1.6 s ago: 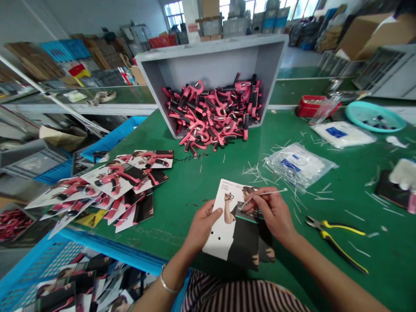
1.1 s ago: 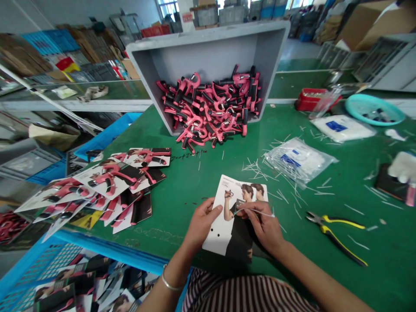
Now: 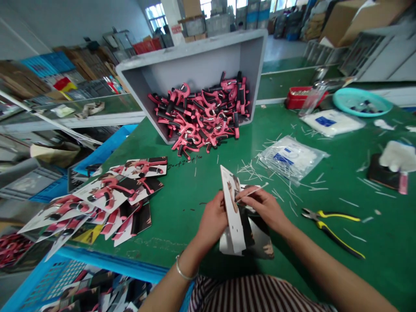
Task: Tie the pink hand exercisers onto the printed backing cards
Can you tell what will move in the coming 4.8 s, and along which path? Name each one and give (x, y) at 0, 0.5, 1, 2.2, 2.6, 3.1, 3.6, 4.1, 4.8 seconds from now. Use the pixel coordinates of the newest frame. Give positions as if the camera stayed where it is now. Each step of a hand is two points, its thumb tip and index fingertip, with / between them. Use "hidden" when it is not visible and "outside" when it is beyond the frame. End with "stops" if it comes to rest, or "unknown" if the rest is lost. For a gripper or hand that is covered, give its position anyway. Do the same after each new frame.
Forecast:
printed backing card: (234, 210) (229, 227) (231, 230) (223, 230) (226, 225) (229, 216) (237, 198) (240, 204) (233, 195)
pink and black hand exerciser: hidden hidden hidden hidden hidden hidden (215, 128) (227, 169) (227, 169)
white zip tie: (253, 192) (237, 211) (236, 214) (231, 225) hidden hidden hidden (247, 214) (238, 208)
left hand: (234, 211)/(236, 200) (221, 252)/(233, 232) (226, 233)/(233, 227) (220, 228)/(216, 216) (213, 215)/(217, 206) (224, 208)/(224, 204) (230, 206)/(233, 207) (230, 219)/(232, 210) (209, 197)/(212, 197)
right hand: (245, 201)/(241, 202) (238, 210)/(234, 213) (237, 213)/(233, 214) (232, 227)/(226, 223) (227, 220)/(226, 222) (259, 180)/(255, 179) (218, 139)/(213, 139) (282, 172)/(280, 173) (276, 172)/(275, 173)

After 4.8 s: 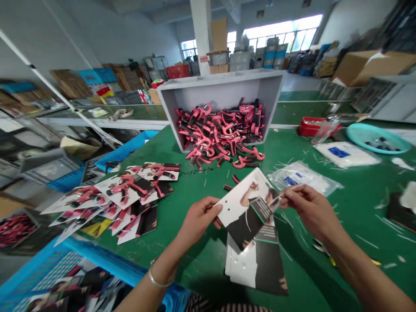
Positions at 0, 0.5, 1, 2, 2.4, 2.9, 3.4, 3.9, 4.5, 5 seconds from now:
printed backing card: (246, 208) (258, 237) (267, 244) (256, 252) (256, 280) (257, 265) (250, 236) (252, 248) stops
pink and black hand exerciser: (234, 184) (234, 184) (234, 184) (234, 184) (234, 184) (234, 184) (240, 186) (259, 189) (255, 201) (253, 244)
white zip tie: (248, 223) (256, 245) hidden hidden (252, 289) hidden hidden hidden hidden hidden
white zip tie: (276, 200) (265, 233) (263, 198) (246, 224) (248, 257) (246, 233) (243, 256) (246, 268) stops
left hand: (221, 207)/(223, 208) (236, 210)/(239, 214) (246, 216)/(246, 213) (240, 238)/(241, 233) (230, 243)/(233, 235) (234, 235)/(233, 242) (238, 253)/(229, 252) (217, 246)/(216, 235) (241, 208)/(245, 193) (233, 236)/(237, 231)
right hand: (287, 192)/(286, 194) (257, 221)/(249, 217) (254, 208)/(254, 209) (247, 228)/(244, 226) (239, 261)/(240, 260) (257, 233)/(253, 232) (237, 187)/(239, 192) (260, 189)/(260, 184) (264, 199)/(268, 203) (266, 257)/(264, 244)

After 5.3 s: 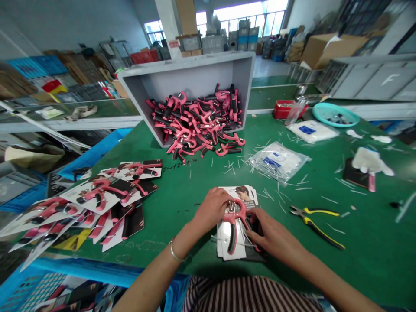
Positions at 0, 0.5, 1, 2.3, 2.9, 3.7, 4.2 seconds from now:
left hand: (230, 203)/(237, 204) (240, 208)/(238, 207) (242, 207)/(239, 207) (241, 217)/(242, 217) (238, 216)/(239, 216) (230, 211)/(232, 215) (245, 239)/(246, 240)
right hand: (249, 229)/(247, 218) (248, 232)/(245, 235) (244, 225)/(243, 229) (244, 220)/(244, 225) (241, 221)/(243, 228) (241, 222)/(239, 218) (238, 221)/(237, 220)

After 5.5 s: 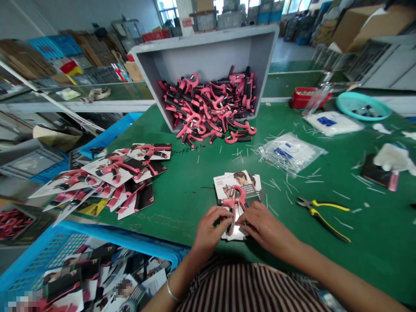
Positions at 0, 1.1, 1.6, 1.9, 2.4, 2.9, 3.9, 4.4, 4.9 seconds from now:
yellow and black cutting pliers: (320, 211) (320, 211) (320, 211) (320, 211) (320, 211) (320, 211) (322, 210) (280, 229) (264, 232)
white zip tie: (234, 224) (234, 222) (233, 221) (234, 221) (234, 223) (234, 224) (219, 222) (231, 230) (232, 234)
left hand: (231, 220)/(233, 218) (230, 223)/(231, 223) (229, 222)/(229, 221) (229, 222)/(230, 221) (232, 223)/(235, 226) (232, 224)/(234, 230) (213, 210)/(213, 205) (230, 214)/(227, 200) (230, 217)/(228, 203)
right hand: (242, 225)/(240, 227) (240, 222)/(242, 225) (240, 222)/(241, 225) (240, 222)/(241, 225) (239, 224)/(242, 226) (236, 227)/(238, 226) (316, 221)/(320, 197) (290, 233)/(272, 228) (274, 239)/(256, 235)

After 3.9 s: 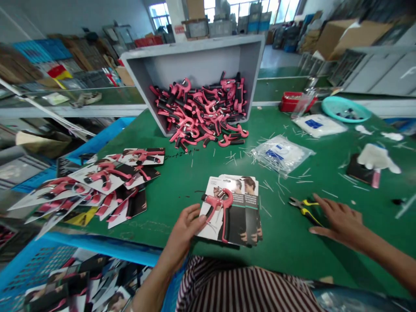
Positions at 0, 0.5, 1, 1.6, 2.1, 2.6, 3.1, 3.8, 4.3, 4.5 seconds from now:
yellow and black cutting pliers: (309, 210) (269, 230) (253, 235) (244, 235) (227, 236) (225, 245) (291, 218) stops
stack of printed backing cards: (247, 215) (247, 215) (247, 215) (247, 215) (247, 215) (247, 215) (247, 215) (245, 196) (243, 202) (238, 198)
printed backing card: (225, 210) (225, 209) (225, 212) (218, 192) (206, 184) (206, 184) (166, 171) (117, 155) stops
pink and black hand exerciser: (220, 206) (226, 208) (226, 210) (215, 189) (209, 182) (205, 182) (165, 175) (109, 166) stops
white zip tie: (211, 227) (223, 234) (223, 239) hidden hidden hidden hidden hidden hidden hidden
white zip tie: hidden hidden hidden hidden hidden hidden hidden (276, 155) (280, 202) (273, 241)
left hand: (204, 215)/(204, 210) (221, 218)/(218, 204) (221, 221)/(219, 208) (212, 195)/(214, 192) (204, 192)/(208, 185) (204, 190)/(204, 186) unknown
right hand: (305, 220)/(307, 197) (278, 234)/(263, 230) (263, 241)/(247, 238) (244, 241)/(237, 236) (236, 237)/(214, 246) (225, 252)/(223, 257) (283, 200)/(277, 193) (273, 154)/(272, 158) (265, 183)/(258, 187) (251, 225)/(245, 233)

